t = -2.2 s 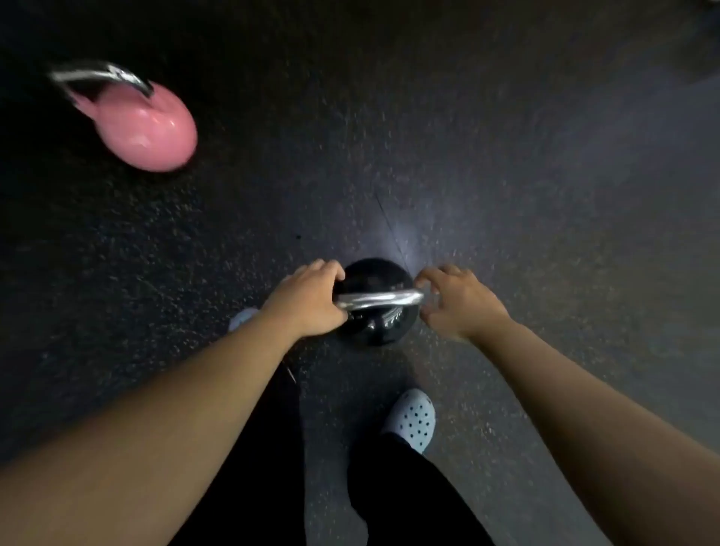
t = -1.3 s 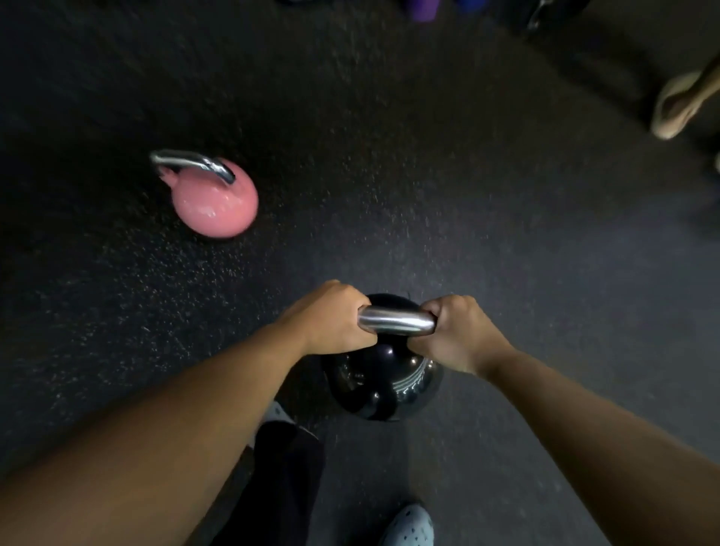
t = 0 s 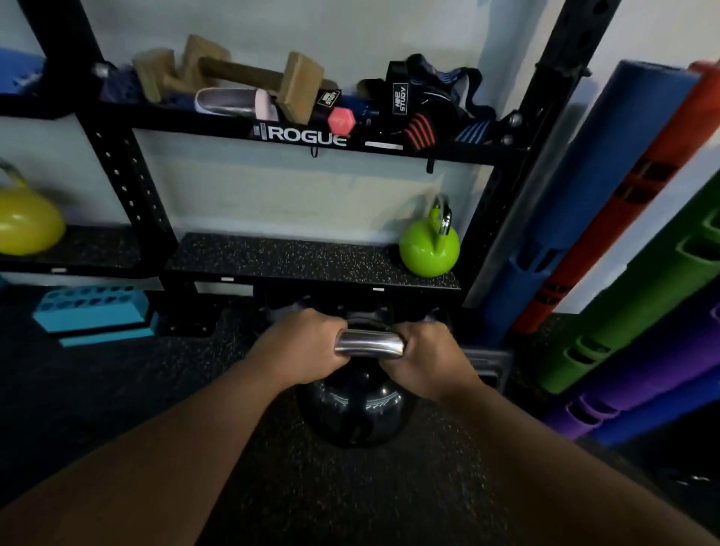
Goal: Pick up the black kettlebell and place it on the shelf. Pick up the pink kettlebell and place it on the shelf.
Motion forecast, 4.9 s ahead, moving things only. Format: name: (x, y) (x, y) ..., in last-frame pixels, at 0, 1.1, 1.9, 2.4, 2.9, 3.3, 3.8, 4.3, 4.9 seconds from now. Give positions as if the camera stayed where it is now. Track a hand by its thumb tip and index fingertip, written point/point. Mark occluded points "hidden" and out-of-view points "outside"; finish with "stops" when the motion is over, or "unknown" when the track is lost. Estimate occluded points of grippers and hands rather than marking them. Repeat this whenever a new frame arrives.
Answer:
black kettlebell: (358, 392) (356, 245) stops
pink kettlebell: outside outside outside outside outside outside outside outside (270, 371)
left hand: (347, 351)/(335, 353) (346, 218)/(347, 215) (344, 218)/(347, 195) (292, 244)/(297, 226) (215, 412)/(228, 391) outside outside outside (214, 338)/(200, 337)
right hand: (385, 354)/(388, 355) (367, 223)/(364, 217) (363, 209)/(365, 195) (325, 226)/(322, 214) (259, 386)/(259, 371) outside outside outside (254, 339)/(259, 340)

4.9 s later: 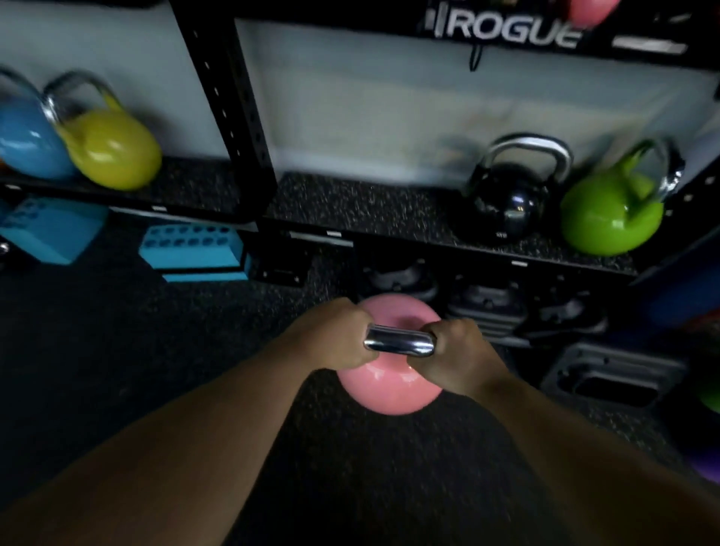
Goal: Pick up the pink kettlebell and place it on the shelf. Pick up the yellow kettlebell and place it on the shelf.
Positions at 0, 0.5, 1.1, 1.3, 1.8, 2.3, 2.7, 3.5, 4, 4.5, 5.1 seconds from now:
pink kettlebell: (391, 355) (351, 208) (336, 187) (338, 185) (339, 180) stops
yellow kettlebell: hidden hidden hidden hidden hidden hidden hidden outside outside (77, 541) (120, 244)
left hand: (367, 342)/(353, 342) (328, 177)/(323, 174) (318, 141)/(318, 136) (322, 134)/(318, 129) (323, 131)/(325, 111) (207, 196)/(209, 178) outside/(0, 359) outside outside outside (81, 223)/(78, 223)
right hand: (417, 348)/(426, 352) (362, 177)/(354, 164) (346, 149)/(344, 140) (351, 141)/(349, 135) (350, 134)/(351, 120) (252, 157)/(242, 146) (53, 304)/(36, 299) outside outside (43, 523)/(45, 511) (110, 217)/(119, 213)

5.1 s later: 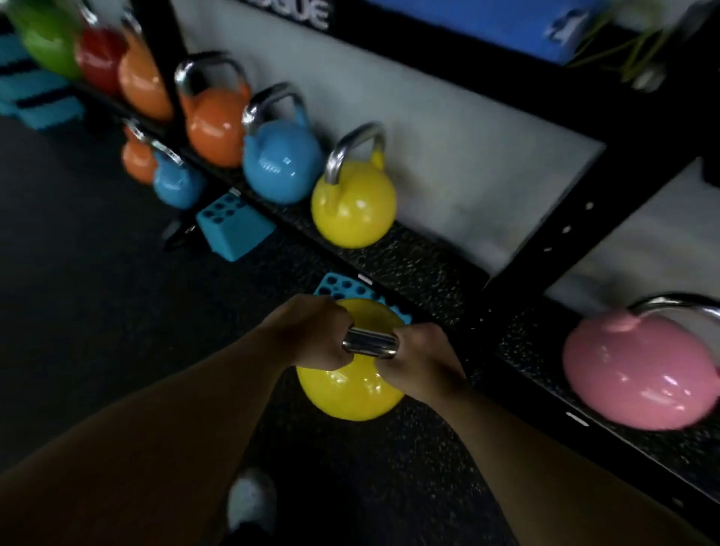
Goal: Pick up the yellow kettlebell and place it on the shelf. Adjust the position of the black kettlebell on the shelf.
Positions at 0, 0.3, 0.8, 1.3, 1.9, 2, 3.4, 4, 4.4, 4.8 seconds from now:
yellow kettlebell: (353, 362) (401, 295) (421, 271) (422, 271) (404, 252) stops
left hand: (346, 355)/(335, 342) (399, 260)/(394, 250) (431, 207)/(431, 198) (432, 205)/(435, 196) (507, 266)/(532, 253) (555, 300)/(585, 287) outside outside outside outside
right hand: (383, 360)/(397, 363) (434, 269)/(440, 269) (459, 221)/(459, 216) (462, 220)/(463, 213) (562, 298)/(561, 277) (630, 335)/(625, 311) outside outside outside outside

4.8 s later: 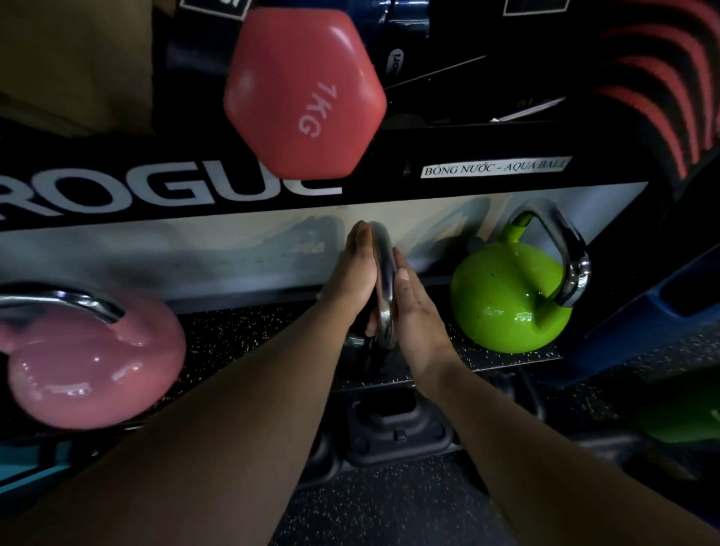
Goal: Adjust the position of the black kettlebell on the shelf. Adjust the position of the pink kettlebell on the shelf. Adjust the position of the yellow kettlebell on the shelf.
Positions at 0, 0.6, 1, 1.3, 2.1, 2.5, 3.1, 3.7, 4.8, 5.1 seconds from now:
pink kettlebell: (95, 359) (95, 359) (95, 359) (95, 359) (106, 358) (111, 349) (97, 349) (111, 346) (126, 336) (126, 336)
left hand: (366, 222)/(365, 225) (362, 225)/(364, 227) (350, 248)/(340, 234) (216, 283)/(213, 258) outside outside/(7, 254) outside/(67, 253) (20, 245)/(70, 248) outside outside
right hand: (403, 270)/(394, 249) (402, 270)/(390, 248) (396, 272)/(396, 248) (276, 286)/(276, 236) outside/(48, 297) (23, 285)/(24, 283) (3, 294)/(28, 273) (0, 297)/(35, 275) outside outside

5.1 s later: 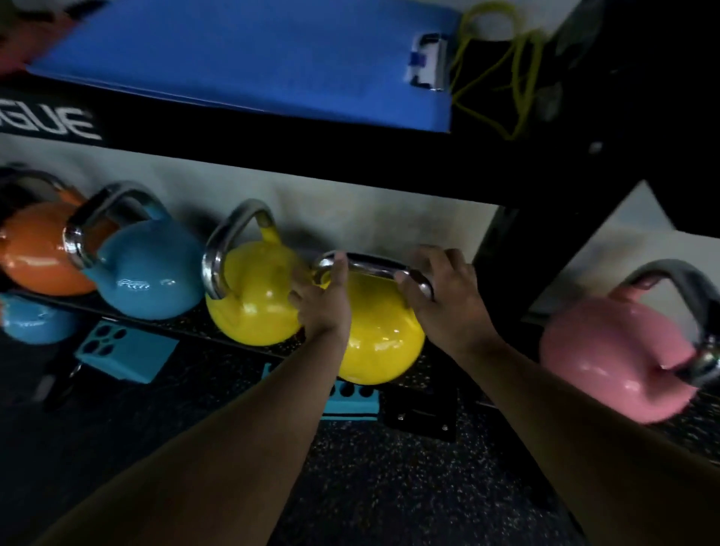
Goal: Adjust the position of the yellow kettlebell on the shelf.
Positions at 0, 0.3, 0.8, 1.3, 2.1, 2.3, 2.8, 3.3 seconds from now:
yellow kettlebell: (374, 323) (371, 324) (370, 320) (372, 310) (370, 304) (370, 304) (364, 305) (360, 306)
left hand: (345, 256)/(305, 266) (355, 253)/(313, 262) (354, 234)/(337, 229) (376, 218)/(384, 226) (376, 221)/(385, 227) (376, 222)/(385, 226) (379, 219)/(384, 224) (374, 245)/(381, 232)
right hand: (397, 276)/(407, 259) (379, 256)/(397, 278) (379, 267)/(382, 260) (387, 262)/(387, 245) (381, 264)/(386, 245) (381, 266)/(386, 246) (379, 261)/(383, 242) (389, 264)/(393, 252)

